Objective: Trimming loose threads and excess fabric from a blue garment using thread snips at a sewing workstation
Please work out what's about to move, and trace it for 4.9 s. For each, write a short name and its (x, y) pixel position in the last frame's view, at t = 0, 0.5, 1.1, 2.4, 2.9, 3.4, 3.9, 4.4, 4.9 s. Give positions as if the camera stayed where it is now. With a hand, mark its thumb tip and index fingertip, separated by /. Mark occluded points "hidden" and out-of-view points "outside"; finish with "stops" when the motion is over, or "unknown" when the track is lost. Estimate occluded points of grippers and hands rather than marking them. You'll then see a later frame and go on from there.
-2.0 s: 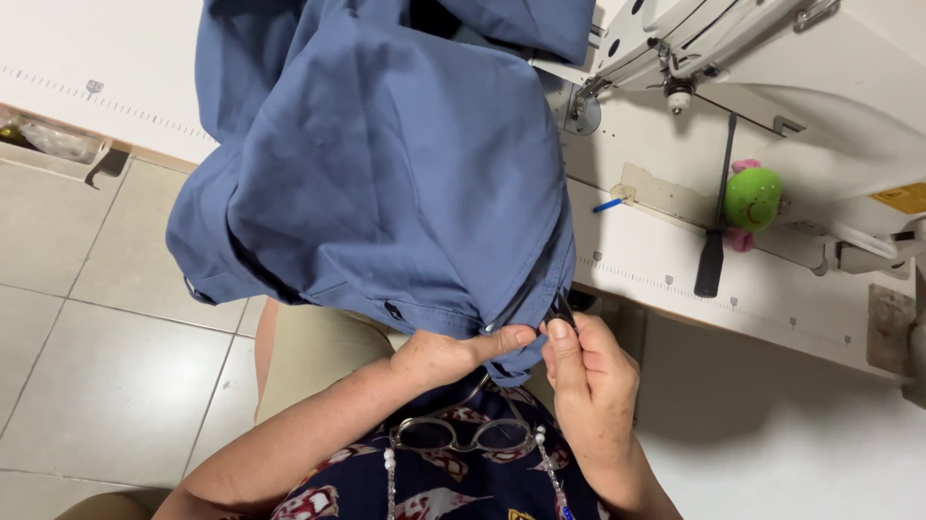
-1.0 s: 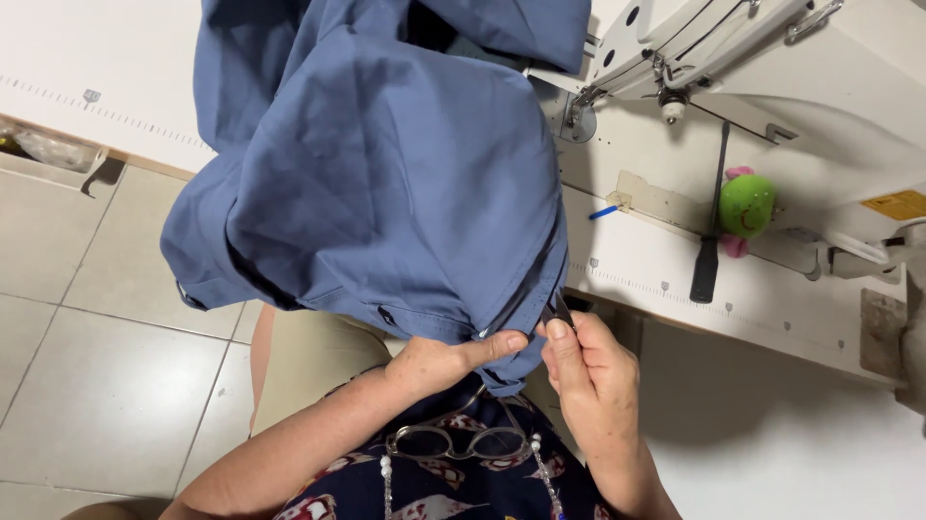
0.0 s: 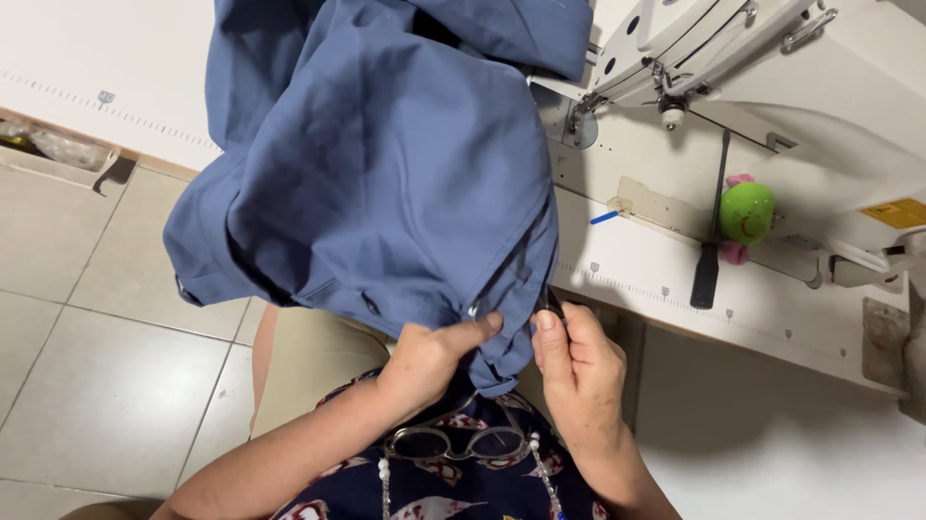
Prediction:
blue trousers: (391, 173) (394, 173) (392, 172) (401, 173) (395, 167) (394, 166) (390, 156) stops
black thread snips: (550, 305) (545, 313) (550, 315) (565, 299) (561, 289) (549, 285) (583, 289) (541, 279) (546, 266)
left hand: (499, 317)/(505, 313) (520, 288)/(511, 278) (522, 297)/(507, 270) (485, 308)/(530, 309) (431, 293)/(492, 289) (415, 297)/(479, 302) (466, 256)/(461, 237) (470, 220)/(451, 222) (454, 233)/(451, 208)
right hand: (545, 319)/(537, 323) (543, 331)/(534, 320) (543, 332)/(526, 331) (557, 314)/(543, 325) (563, 302)/(551, 304) (546, 287)/(540, 295) (538, 306)/(549, 290) (491, 283)/(513, 304) (495, 279)/(523, 280)

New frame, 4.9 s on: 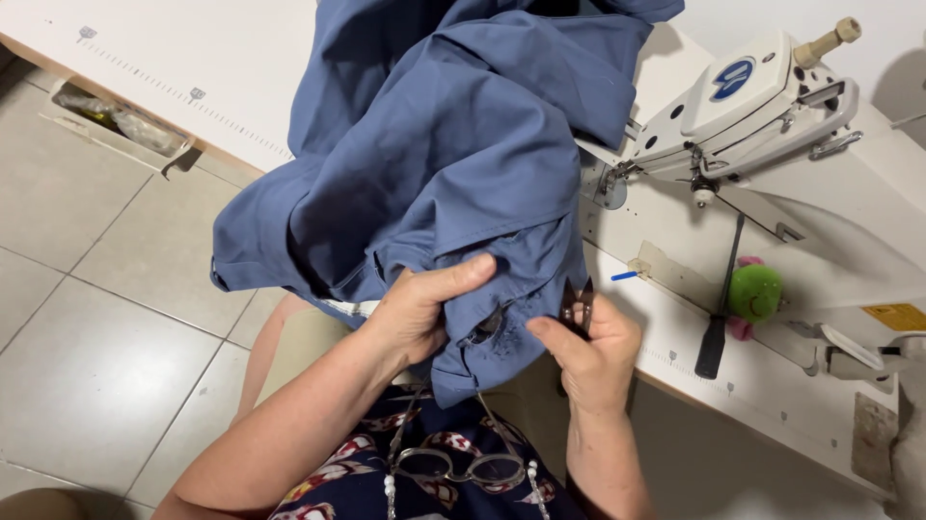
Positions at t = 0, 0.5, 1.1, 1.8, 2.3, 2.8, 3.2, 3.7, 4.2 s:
blue trousers: (449, 181) (442, 173) (427, 172) (424, 178) (453, 172) (451, 158) (458, 179) (433, 216) (454, 232)
black thread snips: (577, 309) (590, 298) (576, 294) (573, 326) (574, 420) (555, 453) (540, 479) (521, 511) (571, 412)
left hand: (502, 265)/(493, 242) (465, 232)/(476, 226) (453, 259)/(474, 247) (387, 419)/(330, 430) (529, 415)/(494, 413) (412, 467)/(402, 446) (506, 376)/(441, 361) (470, 365)/(478, 361) (536, 384)/(518, 395)
right hand: (526, 314)/(553, 320) (543, 296)/(565, 314) (529, 294)/(537, 314) (524, 322)/(525, 324) (511, 450)/(559, 410) (615, 412)/(596, 413) (561, 456)/(568, 457) (473, 476)/(491, 460) (518, 424)/(541, 405)

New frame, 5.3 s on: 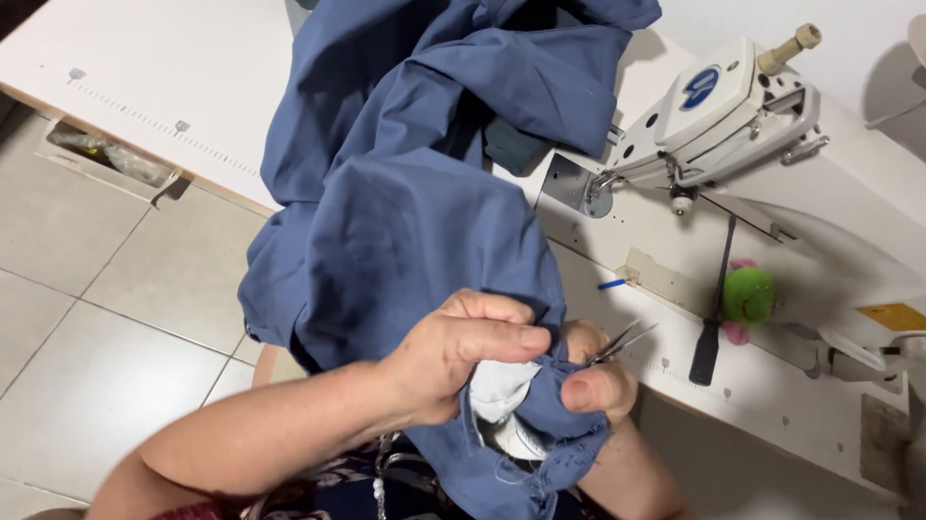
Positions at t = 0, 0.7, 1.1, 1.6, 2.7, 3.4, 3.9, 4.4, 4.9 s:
blue trousers: (427, 209) (424, 199) (420, 223) (415, 235) (410, 233) (422, 225) (424, 216) (420, 212) (412, 187)
black thread snips: (613, 347) (626, 332) (587, 404) (577, 427) (569, 381) (564, 369) (607, 388) (619, 342) (634, 283)
left hand: (547, 342)/(491, 352) (544, 333)/(542, 332) (554, 377)/(554, 375) (544, 397)/(545, 386) (538, 427)/(526, 433) (527, 420)/(526, 416) (557, 395)/(521, 364) (507, 325)/(536, 298) (552, 304)/(537, 310)
right hand: (576, 384)/(575, 393) (617, 340)/(615, 321) (578, 418)/(562, 392) (571, 439)/(559, 413) (567, 399)/(573, 413) (559, 388)/(560, 417) (573, 384)/(592, 356) (579, 352)/(596, 339) (605, 307)/(592, 312)

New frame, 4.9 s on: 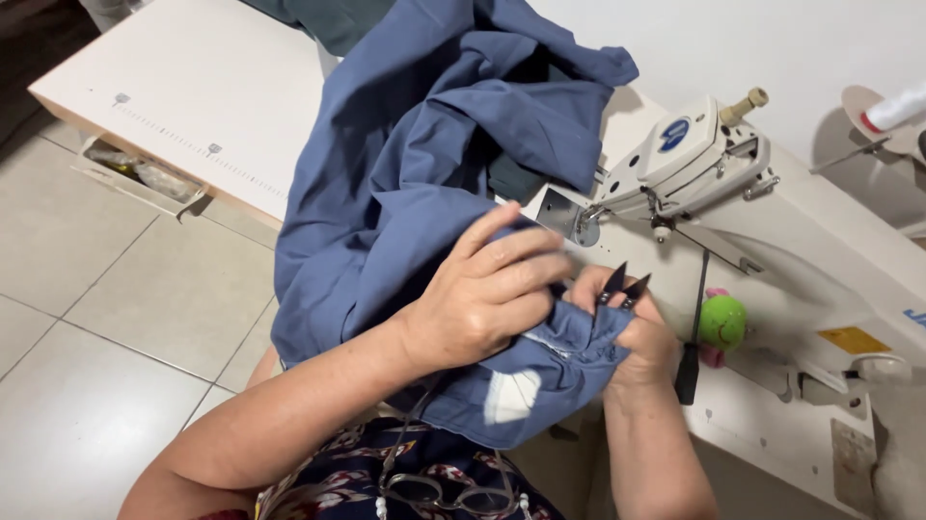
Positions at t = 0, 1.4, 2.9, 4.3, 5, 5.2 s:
blue trousers: (434, 202) (421, 196) (444, 176) (455, 179) (454, 167) (457, 161)
black thread snips: (622, 290) hidden (545, 283) (570, 297) (590, 295) (592, 293)
left hand: (556, 299)/(541, 309) (508, 245)/(519, 260) (517, 239)/(481, 254) (544, 272)/(526, 274) (559, 283)/(553, 273) (564, 281)/(554, 278)
right hand: (598, 310)/(586, 318) (549, 309)/(580, 288) (543, 297)/(530, 290) (568, 312)/(565, 308) (590, 307)/(572, 316) (588, 307)/(591, 297)

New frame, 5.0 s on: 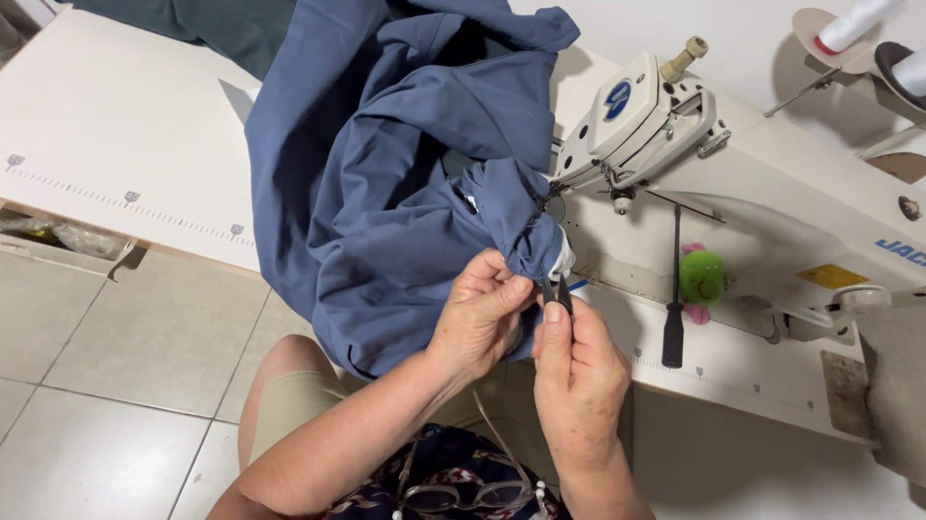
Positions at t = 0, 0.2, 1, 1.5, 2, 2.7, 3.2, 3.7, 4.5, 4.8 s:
blue trousers: (394, 181) (395, 173) (413, 173) (407, 177) (408, 178) (405, 176) stops
black thread snips: (557, 295) (559, 292) (573, 292) (599, 303) (578, 301) (568, 299) (570, 297) (563, 296) (561, 293) (561, 286)
left hand: (525, 284)/(518, 274) (530, 280)/(519, 279) (553, 274)/(532, 300) (538, 267)/(536, 287) (549, 278)/(556, 291) (549, 288)/(526, 299) (550, 282)/(524, 279) (548, 283)/(545, 293) (541, 283)/(540, 289) (537, 281)/(538, 278)
right hand: (557, 309)/(542, 318) (556, 308)/(559, 295) (570, 310)/(574, 294) (598, 316)/(577, 308) (579, 311)/(558, 314) (567, 314)/(567, 304) (568, 313)/(566, 303) (560, 310)/(563, 304) (563, 306)/(549, 309) (558, 296)/(543, 299)

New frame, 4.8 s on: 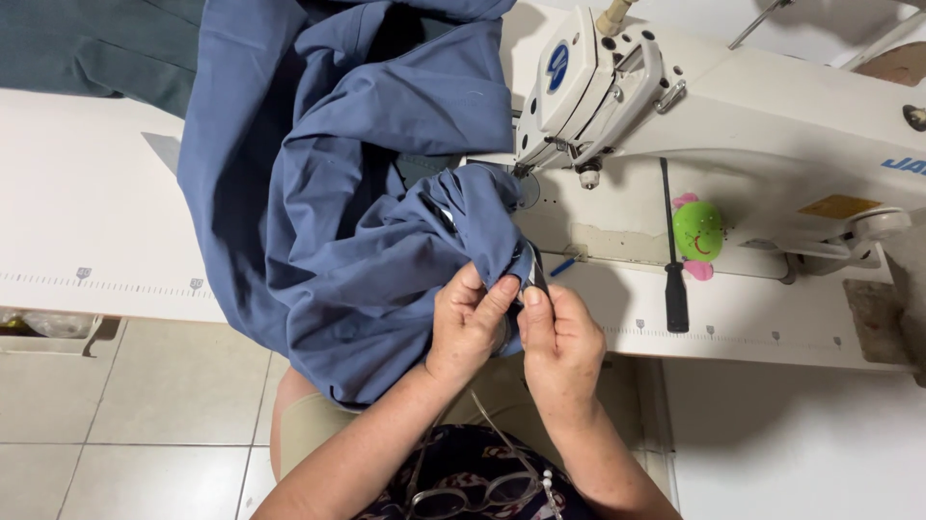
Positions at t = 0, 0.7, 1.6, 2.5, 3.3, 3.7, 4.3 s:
black thread snips: (537, 279) (542, 297) (540, 300) (531, 293) (535, 287) (522, 284) (520, 290)
left hand: (511, 278)/(512, 274) (507, 279)/(510, 270) (510, 278)/(514, 275) (509, 286)/(509, 285) (509, 288)/(509, 282) (496, 288)/(498, 282) (492, 290)/(495, 275)
right hand: (535, 291)/(521, 296) (542, 308)/(524, 313) (539, 312)/(522, 317) (534, 308)/(542, 300) (532, 302)/(528, 300) (519, 300)/(517, 300) (521, 305)/(513, 307)

